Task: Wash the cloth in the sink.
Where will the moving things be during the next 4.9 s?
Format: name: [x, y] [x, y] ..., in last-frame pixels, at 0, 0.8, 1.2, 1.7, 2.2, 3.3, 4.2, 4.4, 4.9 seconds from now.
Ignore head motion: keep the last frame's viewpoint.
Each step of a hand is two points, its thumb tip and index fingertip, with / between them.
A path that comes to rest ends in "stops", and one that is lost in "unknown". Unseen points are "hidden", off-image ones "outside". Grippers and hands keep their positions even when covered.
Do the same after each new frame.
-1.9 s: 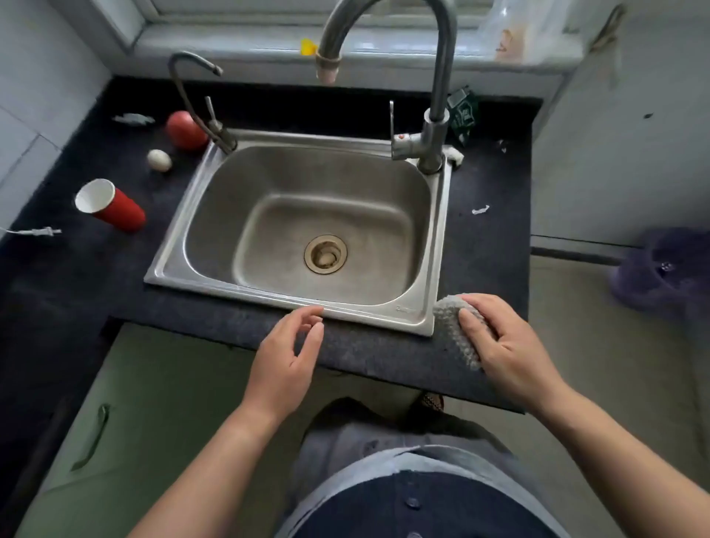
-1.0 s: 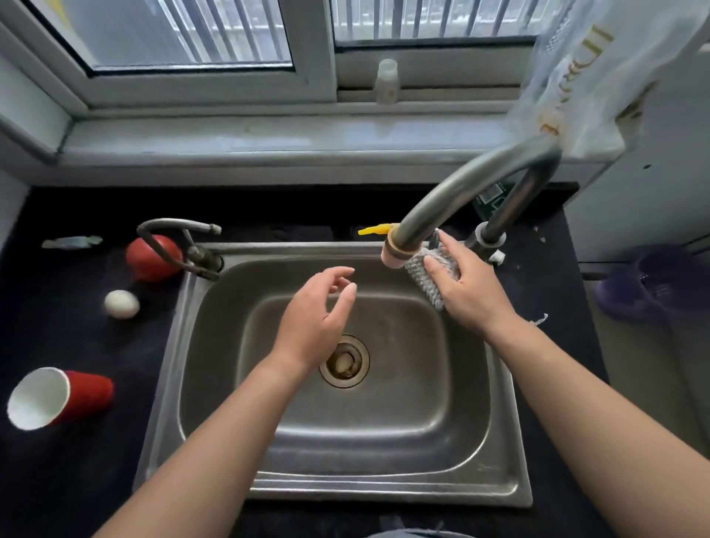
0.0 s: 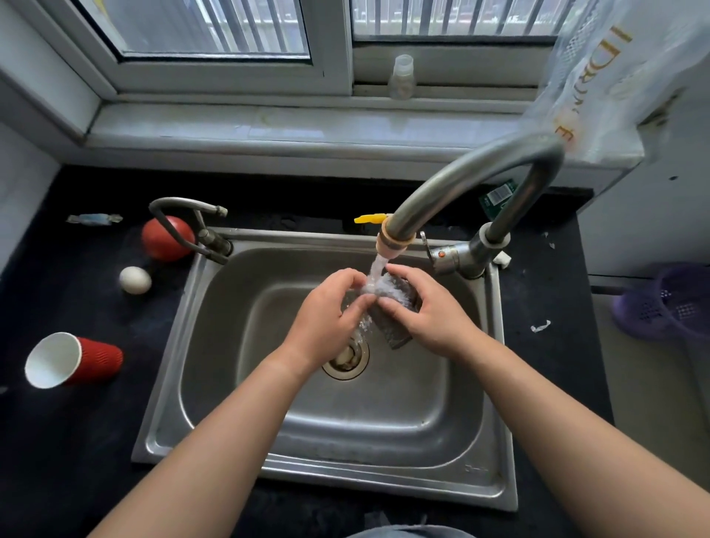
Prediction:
gray dishcloth: [390, 307] [376, 307] [372, 304] [371, 297] [374, 313] [367, 315] [366, 320] [367, 347] [368, 321]
left hand: [372, 295]/[369, 292] [359, 304]/[356, 292] [348, 299]/[332, 315] [372, 289]/[374, 284] [351, 304]/[345, 309] [335, 294]/[339, 300] [349, 271]/[367, 301] [346, 278]/[367, 304] [365, 288]/[355, 301]
right hand: [380, 299]/[383, 264] [393, 279]/[396, 279] [402, 274]/[401, 275] [374, 333]/[373, 284] [412, 272]/[411, 283] [397, 287]/[396, 293] [370, 279]/[363, 295] [375, 283]/[363, 304] [393, 285]/[393, 285]

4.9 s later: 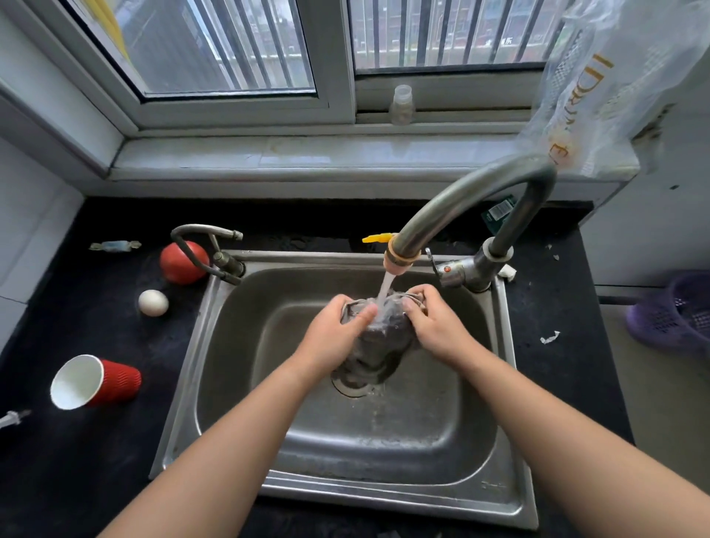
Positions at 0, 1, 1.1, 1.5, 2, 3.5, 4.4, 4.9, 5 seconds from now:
gray dishcloth: [378, 336] [378, 327] [378, 324] [376, 317] [386, 338] [397, 340] [399, 343] [402, 354] [402, 357]
left hand: [373, 304]/[364, 318] [377, 312]/[364, 310] [377, 313]/[365, 309] [367, 302]/[364, 297] [348, 322]/[354, 322] [390, 301]/[376, 334] [384, 322]/[377, 344] [405, 338]/[405, 354] [404, 344]/[405, 358]
right hand: [401, 300]/[401, 301] [389, 312]/[398, 265] [398, 301]/[416, 246] [406, 323]/[415, 252] [412, 351]/[414, 334] [394, 309]/[394, 328] [394, 312]/[402, 327] [399, 344]/[403, 348] [397, 354]/[398, 354]

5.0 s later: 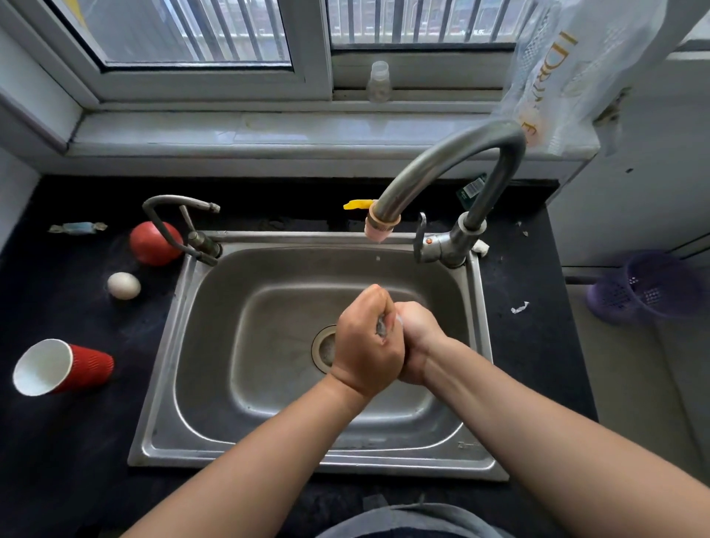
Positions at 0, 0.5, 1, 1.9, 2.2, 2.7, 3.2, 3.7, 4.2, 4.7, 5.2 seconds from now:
gray dishcloth: [383, 325] [399, 338] [404, 329] [379, 340] [385, 353] [385, 356] [445, 391] [565, 431] [690, 456] [605, 402] [533, 372]
left hand: [385, 312]/[386, 324] [395, 315]/[380, 315] [412, 335]/[386, 317] [349, 323]/[346, 330] [359, 330]/[346, 330] [355, 345]/[351, 346] [421, 345]/[420, 351] [538, 365]/[538, 369] [609, 420]/[567, 407] [583, 373]/[561, 364] [474, 393]/[458, 376]
right hand: [378, 324]/[379, 324] [390, 314]/[377, 320] [408, 333]/[411, 289] [415, 309]/[421, 327] [440, 287]/[432, 297] [438, 290]/[434, 304] [486, 330]/[506, 316] [621, 351]/[633, 359] outside [657, 338]/[660, 348] [578, 385]/[598, 362]

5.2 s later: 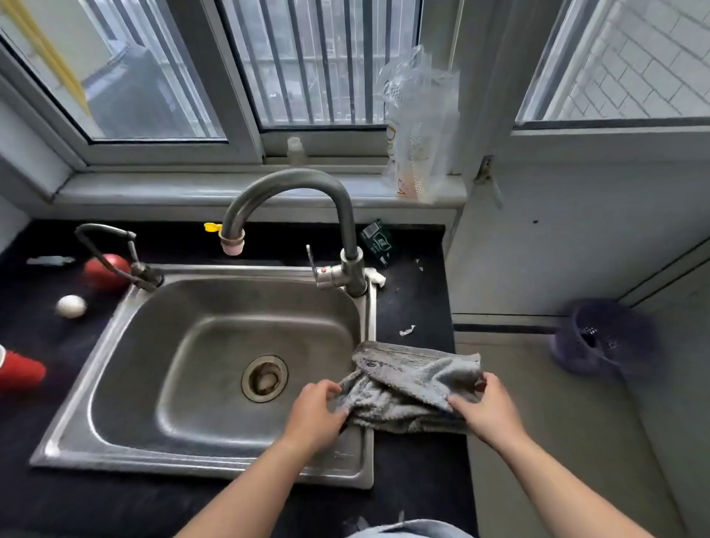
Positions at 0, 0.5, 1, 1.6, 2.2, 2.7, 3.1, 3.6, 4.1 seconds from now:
gray dishcloth: [408, 387] [404, 387] [394, 356] [384, 354] [389, 380] [381, 381] [415, 347] [417, 416] [418, 409]
left hand: [350, 404]/[342, 389] [348, 368]/[353, 377] [343, 320]/[344, 319] [320, 333]/[287, 350] [398, 341]/[392, 340] [361, 337]/[386, 336] [360, 326]/[364, 321] [380, 403]/[381, 400] [389, 404]/[399, 376]
right hand: [447, 399]/[472, 380] [444, 389]/[446, 387] [458, 359]/[447, 343] [458, 318]/[453, 324] [397, 351]/[379, 342] [416, 353]/[406, 345] [430, 342]/[440, 317] [448, 420]/[448, 413] [431, 413]/[444, 390]

